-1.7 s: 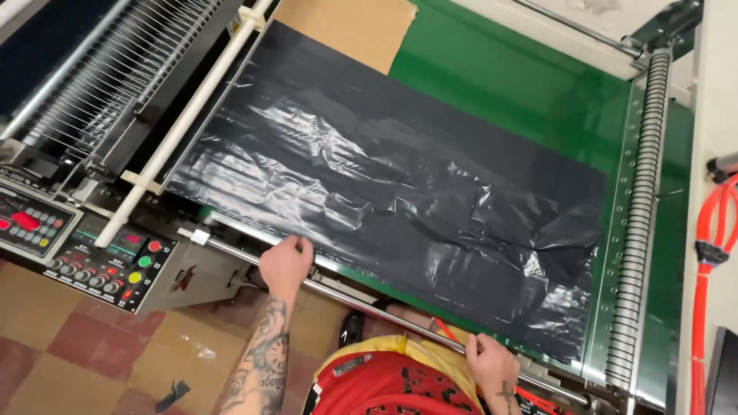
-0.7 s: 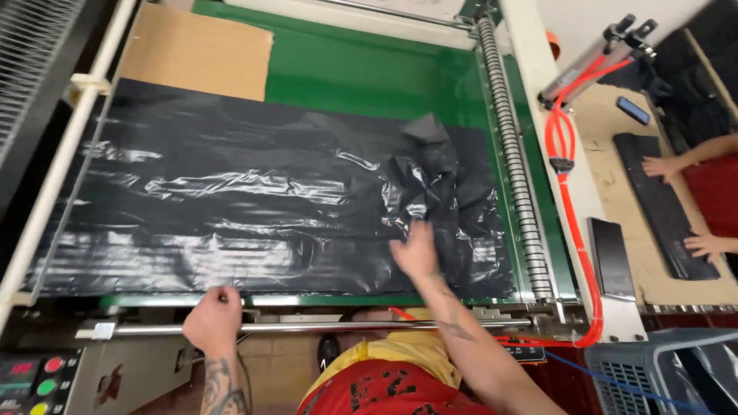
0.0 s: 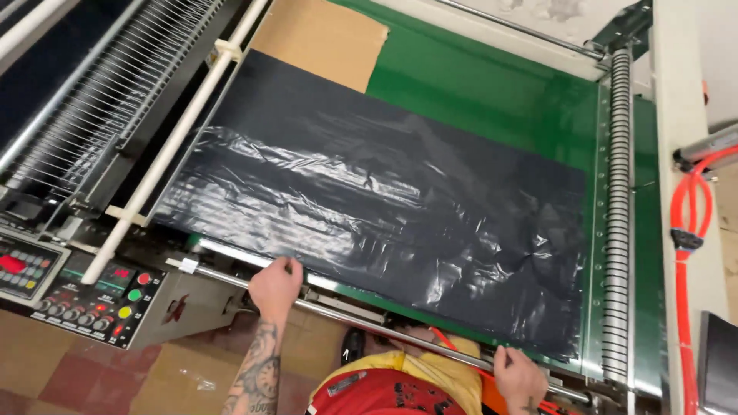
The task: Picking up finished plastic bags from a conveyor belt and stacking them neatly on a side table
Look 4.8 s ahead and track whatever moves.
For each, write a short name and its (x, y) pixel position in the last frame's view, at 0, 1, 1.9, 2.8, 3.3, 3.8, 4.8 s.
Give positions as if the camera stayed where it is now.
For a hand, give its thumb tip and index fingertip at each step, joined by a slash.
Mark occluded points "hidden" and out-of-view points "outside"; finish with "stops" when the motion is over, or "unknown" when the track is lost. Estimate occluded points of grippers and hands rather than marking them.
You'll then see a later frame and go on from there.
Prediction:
left hand: (291, 259)/(287, 282) (288, 260)/(284, 281) (290, 261)/(286, 282) (283, 265)/(282, 277) (283, 274)/(279, 287) (280, 270)/(280, 290) (293, 263)/(285, 282)
right hand: (504, 347)/(505, 369) (480, 313)/(499, 304) (494, 340)/(500, 359) (492, 316)/(498, 318) unknown

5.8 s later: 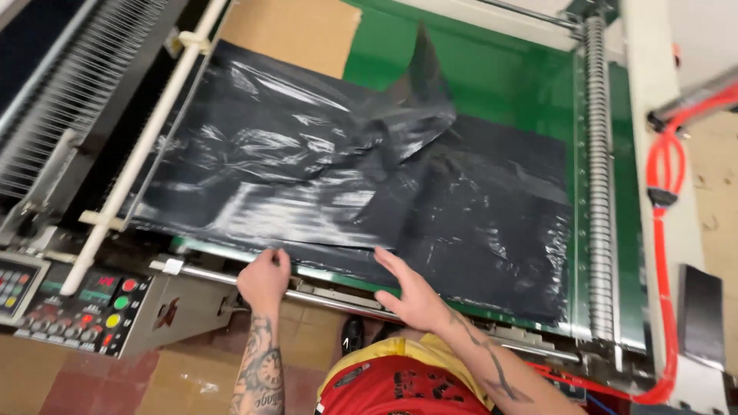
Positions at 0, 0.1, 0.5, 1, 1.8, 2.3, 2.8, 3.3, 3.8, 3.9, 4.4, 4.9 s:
black plastic bag: (300, 156) (327, 155) (361, 184) (378, 184) hidden hidden hidden hidden hidden hidden hidden hidden
left hand: (281, 253)/(278, 262) (282, 252)/(280, 260) (280, 251)/(281, 273) (282, 252)/(279, 274) (287, 260)/(282, 267) (285, 255)/(283, 273) (285, 255)/(283, 276) (283, 254)/(279, 277) (272, 264)/(281, 267) (275, 263)/(283, 267) (274, 267)/(277, 277) (274, 265)/(279, 277)
right hand: (378, 296)/(379, 250) (373, 273)/(379, 228) (497, 303)/(493, 304) (487, 325)/(491, 346) (402, 253)/(403, 230) (473, 320)/(481, 338) (470, 322)/(481, 345) (460, 320)/(472, 344) (448, 340)/(472, 341) stops

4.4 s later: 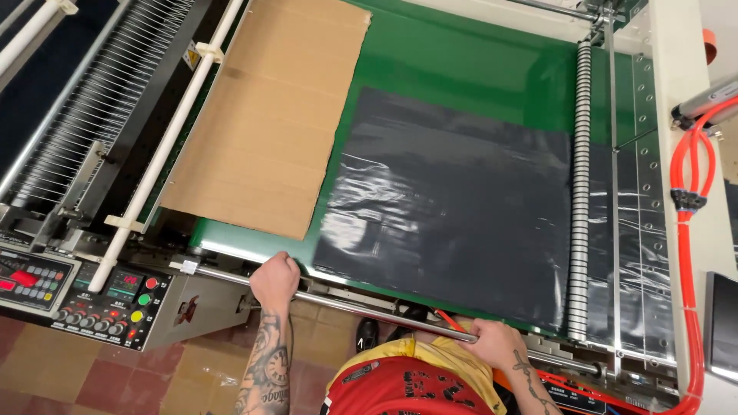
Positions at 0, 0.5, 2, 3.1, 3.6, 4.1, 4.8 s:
black plastic bag: hidden hidden (357, 174) (369, 188) (410, 199) hidden hidden
black plastic bag: hidden hidden hidden hidden (257, 154) (349, 182) (362, 197)
right hand: (456, 341)/(475, 343) (457, 342)/(475, 342) (515, 330)/(519, 326) (477, 315)/(485, 316) (437, 305)/(441, 296) (512, 228)/(538, 212) (490, 321)/(491, 336)

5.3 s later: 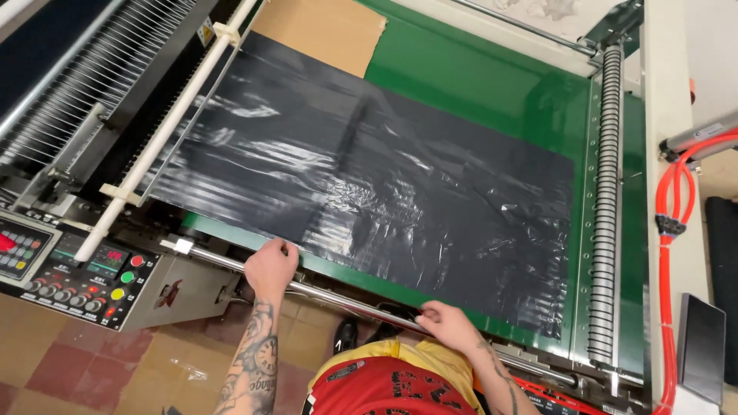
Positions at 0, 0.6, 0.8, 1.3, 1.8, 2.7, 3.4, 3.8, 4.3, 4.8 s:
left hand: (284, 246)/(280, 264) (288, 246)/(287, 251) (285, 244)/(284, 266) (286, 244)/(284, 265) (284, 246)/(282, 264) (298, 254)/(287, 264) (282, 246)/(278, 266) (284, 247)/(285, 254) (287, 243)/(284, 264) (288, 244)/(282, 267)
right hand: (417, 318)/(421, 308) (492, 283)/(507, 285) (488, 320)/(489, 333) (490, 317)/(493, 342) (381, 310)/(376, 294) (487, 314)/(491, 322) (377, 311)/(370, 296) (457, 240)/(459, 233) (471, 329)/(468, 336) (444, 316)/(464, 305)

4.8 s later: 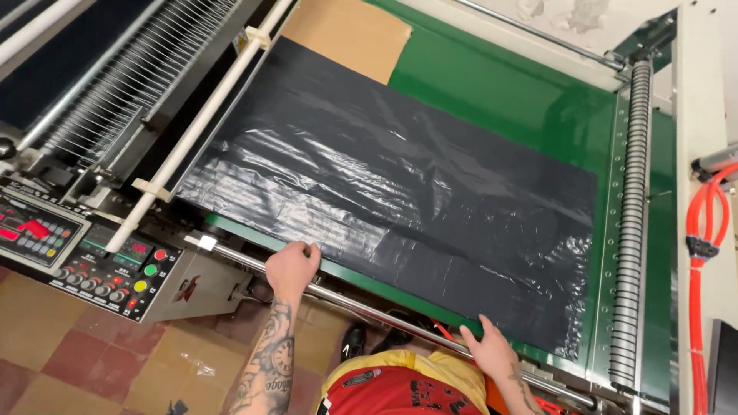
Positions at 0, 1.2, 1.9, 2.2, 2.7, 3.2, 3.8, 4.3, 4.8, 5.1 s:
right hand: (462, 325)/(481, 315) (514, 337)/(513, 350) (511, 332)/(510, 342) (420, 326)/(407, 303) (491, 316)/(499, 305) (492, 341)/(489, 353) (405, 320)/(399, 309) (522, 313)/(528, 309) (510, 350)/(511, 373) (496, 341)/(511, 367)

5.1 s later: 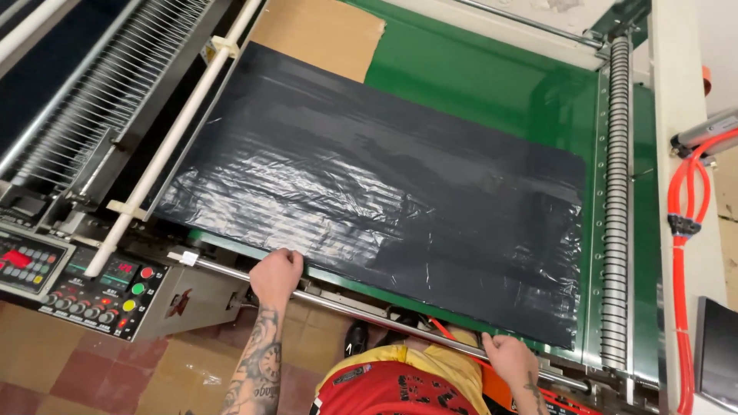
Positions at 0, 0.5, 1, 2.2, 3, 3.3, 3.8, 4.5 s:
black plastic bag: hidden hidden hidden (294, 154) (370, 184) (373, 178) (369, 176) (427, 199)
right hand: (485, 332)/(500, 357) (389, 295)/(382, 270) (486, 338)/(490, 343) (378, 320)/(372, 289) (457, 292)/(470, 273) (478, 230)/(482, 227) (493, 227)/(498, 224) (472, 327)/(473, 336)

